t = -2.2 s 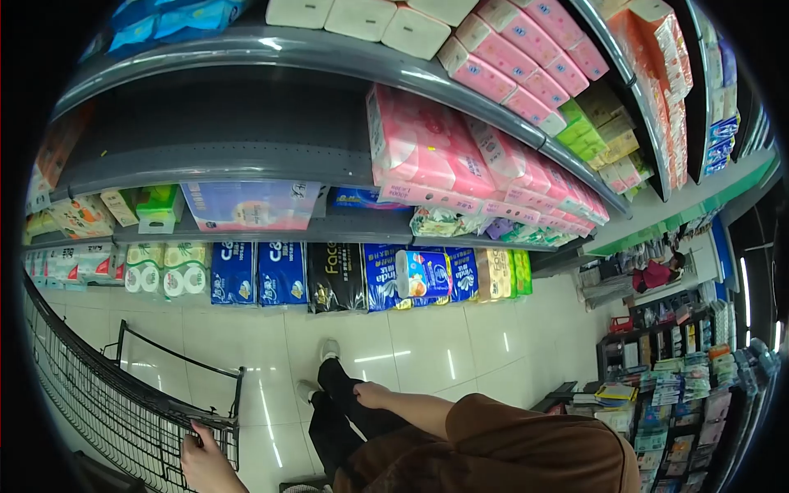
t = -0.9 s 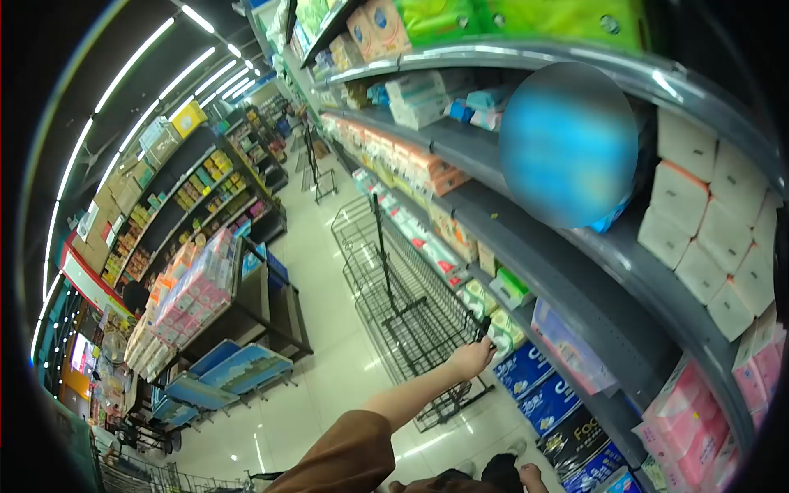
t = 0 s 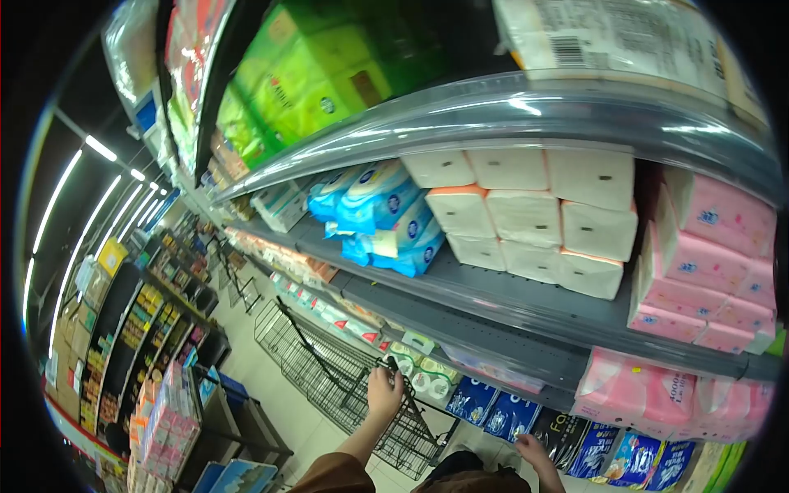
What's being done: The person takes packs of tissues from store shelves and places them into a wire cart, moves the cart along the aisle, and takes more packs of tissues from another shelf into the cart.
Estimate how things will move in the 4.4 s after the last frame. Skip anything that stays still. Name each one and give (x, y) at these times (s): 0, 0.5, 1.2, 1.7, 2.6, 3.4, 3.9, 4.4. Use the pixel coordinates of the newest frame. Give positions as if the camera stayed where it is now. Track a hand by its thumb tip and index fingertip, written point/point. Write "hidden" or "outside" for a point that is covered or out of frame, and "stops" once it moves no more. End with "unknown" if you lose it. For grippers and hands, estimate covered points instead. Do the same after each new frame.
three white and peach tissue packs: (512, 170) (509, 166) (503, 228) (357, 392) (337, 381) (308, 349) (291, 338) (291, 338)
left hand: (402, 374)/(392, 375) (444, 190)/(398, 165) (427, 289)/(363, 232) (308, 427)/(303, 416) (307, 378)/(304, 368) outside (319, 451)/(318, 445) (416, 360)/(413, 339)
right hand: (516, 444)/(517, 439) (566, 254)/(635, 197) (567, 327)/(643, 269) (376, 430)/(403, 382) (345, 422)/(353, 403) (313, 368)/(316, 364) (335, 424)/(331, 422) (491, 390)/(496, 370)

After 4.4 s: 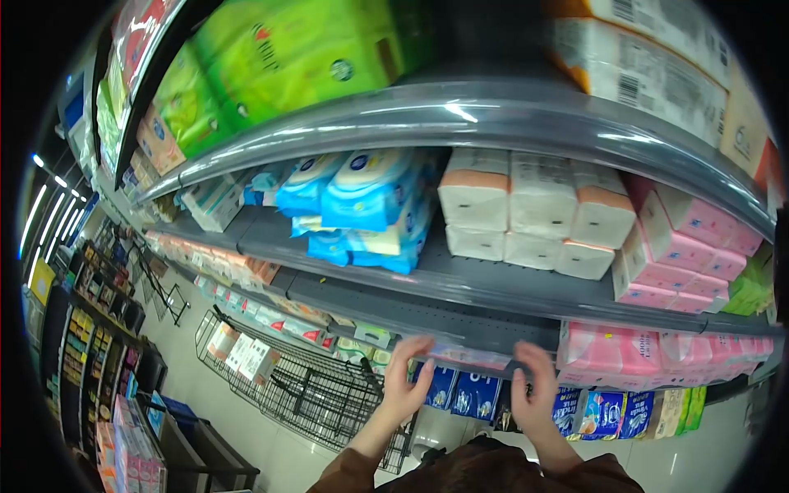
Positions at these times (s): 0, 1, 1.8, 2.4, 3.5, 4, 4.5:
three peach and white tissue packs: (540, 197) (537, 252) (318, 408) (304, 403) (266, 376) (268, 373) (267, 367)
left hand: (430, 362)/(425, 341) (477, 296)/(438, 275) (290, 423)/(279, 414) (278, 396)/(266, 389) (291, 397)/(266, 396) stops
right hand: (515, 375)/(518, 356) (594, 315)/(636, 283) (377, 454)/(377, 411) (344, 423)/(342, 419) (284, 394)/(283, 391) (306, 405)/(302, 400) (299, 387)/(295, 385)

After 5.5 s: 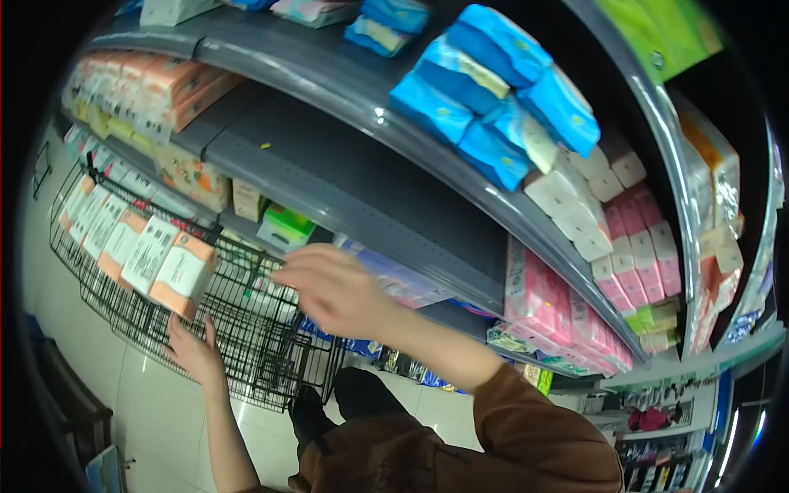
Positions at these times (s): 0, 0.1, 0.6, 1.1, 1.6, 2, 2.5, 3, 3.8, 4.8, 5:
three white and peach tissue packs: (570, 212) (570, 212) (570, 212) (570, 212) (570, 212) (553, 196) (587, 214) (427, 336) (272, 304) stops
left hand: (203, 318)/(173, 314) (203, 318)/(174, 314) (204, 313)/(176, 310) (202, 311)/(176, 308) (341, 344)/(343, 323) (585, 205)/(587, 163) (602, 219)/(595, 183) (387, 369)/(351, 357) (279, 343)/(251, 314) (277, 359)/(250, 326) (285, 369)/(265, 339)
right hand: (310, 283)/(289, 274) (435, 259)/(422, 248) (583, 220)/(600, 210) (560, 219)/(602, 206) (583, 235)/(618, 231) (602, 237)/(613, 234) (632, 284)/(649, 266) (512, 368)/(519, 338) (333, 355)/(324, 316) (311, 353)/(314, 325) (382, 341)/(380, 321)

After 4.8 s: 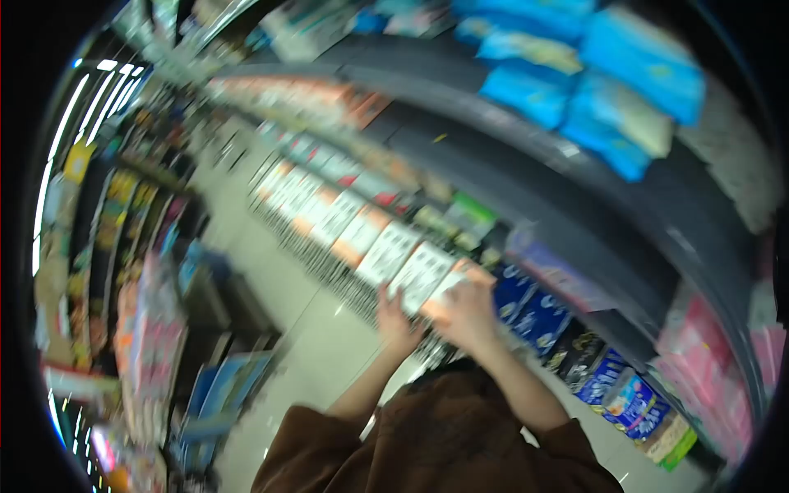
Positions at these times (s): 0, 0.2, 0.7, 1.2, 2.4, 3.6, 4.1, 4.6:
pair of peach and white tissue packs: hidden hidden hidden hidden hidden (720, 133) (743, 256) (554, 393)
left hand: (417, 320)/(398, 288) (415, 329)/(402, 300) (486, 351)/(499, 336) (484, 353)/(493, 342) (484, 353)/(491, 342) (487, 354)/(492, 343) (506, 362)/(515, 351) (539, 454)/(539, 388)
right hand: (437, 322)/(448, 299) (484, 328)/(489, 309) (730, 177)/(754, 138) (731, 140)/(720, 80) (728, 122)/(713, 73) (752, 169)/(728, 124) (750, 324)/(774, 298) (580, 439)/(591, 435)

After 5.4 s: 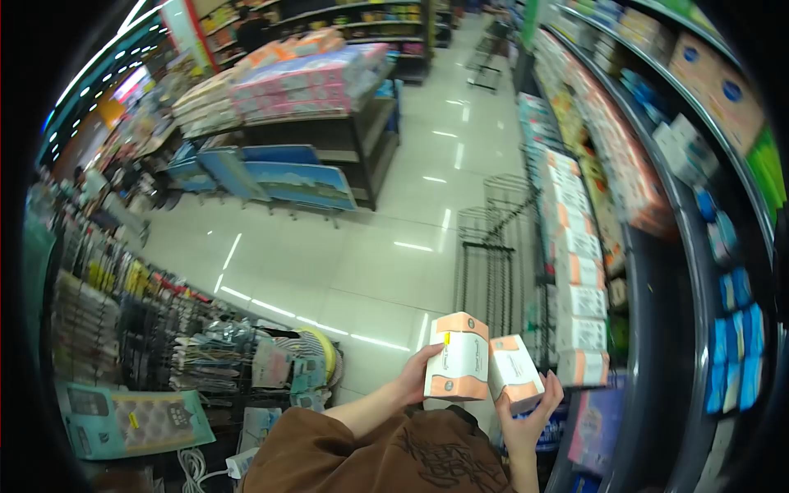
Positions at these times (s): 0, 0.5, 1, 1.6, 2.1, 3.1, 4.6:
pair of peach and white tissue packs: (483, 364) (403, 291) (522, 209) (573, 172) stops
left hand: (441, 346)/(463, 348) (356, 281)/(377, 277) (497, 175)/(501, 186) (565, 151)/(569, 151) (546, 168)/(554, 165) (446, 402)/(446, 412) (552, 464)/(559, 463)
right hand: (506, 400)/(549, 375) (463, 286)/(478, 270) (555, 223)/(553, 224) (569, 179)/(583, 185) (535, 219)/(541, 226) (389, 383)/(388, 382) unknown

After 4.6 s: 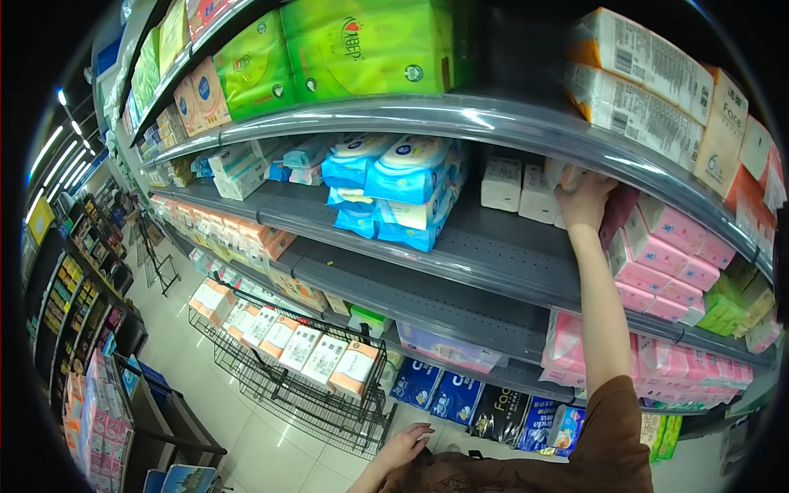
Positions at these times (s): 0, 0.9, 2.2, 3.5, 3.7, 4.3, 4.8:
white and peach tissue pack: (570, 176) (427, 416) (238, 325) (230, 313) stops
peach and white tissue pack: hidden (387, 436) (218, 452) (251, 342) (250, 332) (251, 322) (251, 322)
left hand: (427, 440)/(432, 431) (404, 440)/(407, 417) (221, 460)/(234, 451) (252, 424)/(258, 417) (255, 455)/(261, 451) (294, 441)/(300, 435) (492, 329)/(499, 293)
right hand: (565, 183)/(592, 158) (441, 457)/(463, 425) (240, 343)/(235, 316) (250, 349)/(267, 317) (252, 335)/(261, 307) (307, 406)/(305, 386) (507, 450)/(511, 441)

